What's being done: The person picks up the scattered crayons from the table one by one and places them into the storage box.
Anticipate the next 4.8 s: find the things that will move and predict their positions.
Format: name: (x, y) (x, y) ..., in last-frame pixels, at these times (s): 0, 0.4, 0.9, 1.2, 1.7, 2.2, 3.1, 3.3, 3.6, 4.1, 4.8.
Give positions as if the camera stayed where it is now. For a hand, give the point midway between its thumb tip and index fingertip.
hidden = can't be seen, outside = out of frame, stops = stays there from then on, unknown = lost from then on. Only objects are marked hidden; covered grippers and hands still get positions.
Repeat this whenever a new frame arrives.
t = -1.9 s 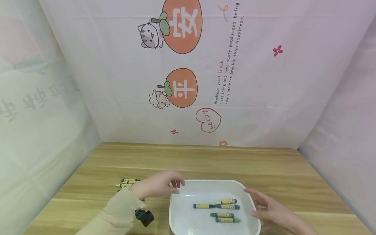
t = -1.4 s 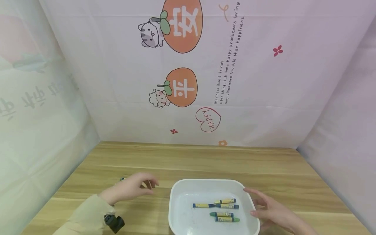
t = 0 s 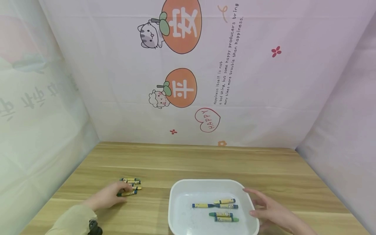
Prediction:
teal crayon with yellow wrapper: (128, 193) (129, 194) (130, 193) (135, 189) (157, 181) (191, 183) (206, 201) (206, 202) (202, 196) stops
left hand: (134, 197) (135, 198) (136, 196) (140, 191) (162, 182) (196, 183) (210, 202) (210, 202) (210, 198) (203, 191) (178, 189)

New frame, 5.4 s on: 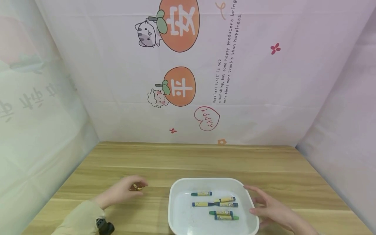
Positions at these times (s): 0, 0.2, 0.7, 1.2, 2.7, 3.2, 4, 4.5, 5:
golden yellow crayon: (135, 189) (135, 189) (132, 188) (131, 191) (149, 184) (185, 180) (206, 199) stops
left hand: (150, 190) (143, 190) (140, 192) (138, 194) (155, 186) (191, 182) (212, 199) (212, 197) (204, 189)

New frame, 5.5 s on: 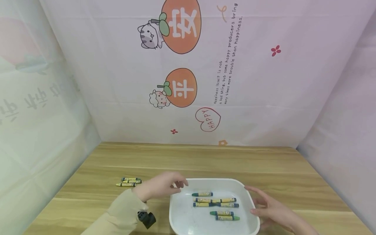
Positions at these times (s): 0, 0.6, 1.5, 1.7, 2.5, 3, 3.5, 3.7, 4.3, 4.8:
light yellow crayon: (126, 185) (126, 185) (127, 185) (127, 185) (125, 191) (133, 192) (155, 186) (169, 184) (206, 198) (201, 206)
left hand: (188, 188) (165, 190) (136, 189) (135, 188) (132, 193) (139, 194) (161, 188) (176, 185) (212, 200) (207, 208)

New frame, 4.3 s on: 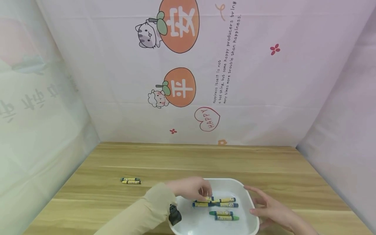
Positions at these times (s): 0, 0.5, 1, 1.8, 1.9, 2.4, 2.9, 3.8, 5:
light yellow crayon: (206, 198) (200, 206) (198, 209) stops
yellow crayon: (132, 182) (132, 182) (132, 182) (132, 182) (132, 182) (132, 182) (132, 182) (133, 183) (150, 180)
left hand: (211, 200) (206, 208) (209, 202) (186, 191) (184, 191) (162, 186) (142, 180) (140, 185) (156, 181)

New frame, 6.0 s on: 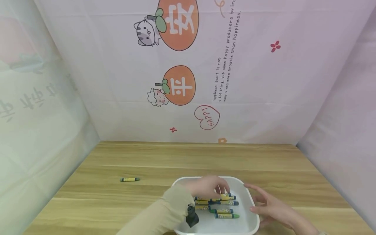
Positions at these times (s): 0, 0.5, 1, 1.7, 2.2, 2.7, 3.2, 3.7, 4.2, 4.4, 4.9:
yellow crayon: (223, 196) (226, 207) stops
green crayon with yellow wrapper: (130, 180) (130, 180) (130, 180) (130, 180) (130, 180) (130, 180) (129, 180) (132, 181) (133, 184) (136, 181) (161, 176)
left hand: (229, 196) (234, 203) (230, 196) (202, 184) (177, 183) (146, 178) (138, 181) (138, 182) (138, 186) (142, 182) (168, 177)

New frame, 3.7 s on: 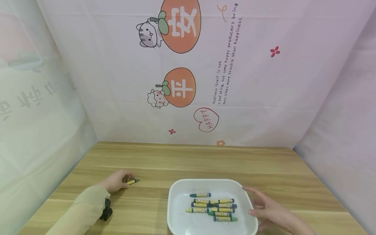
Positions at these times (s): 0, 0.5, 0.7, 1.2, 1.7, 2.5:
green crayon with yellow wrapper: (131, 182) (132, 185) (135, 183) (162, 177) (204, 198) (203, 221)
left hand: (136, 184) (136, 187) (141, 184) (168, 179) (207, 200) (207, 216)

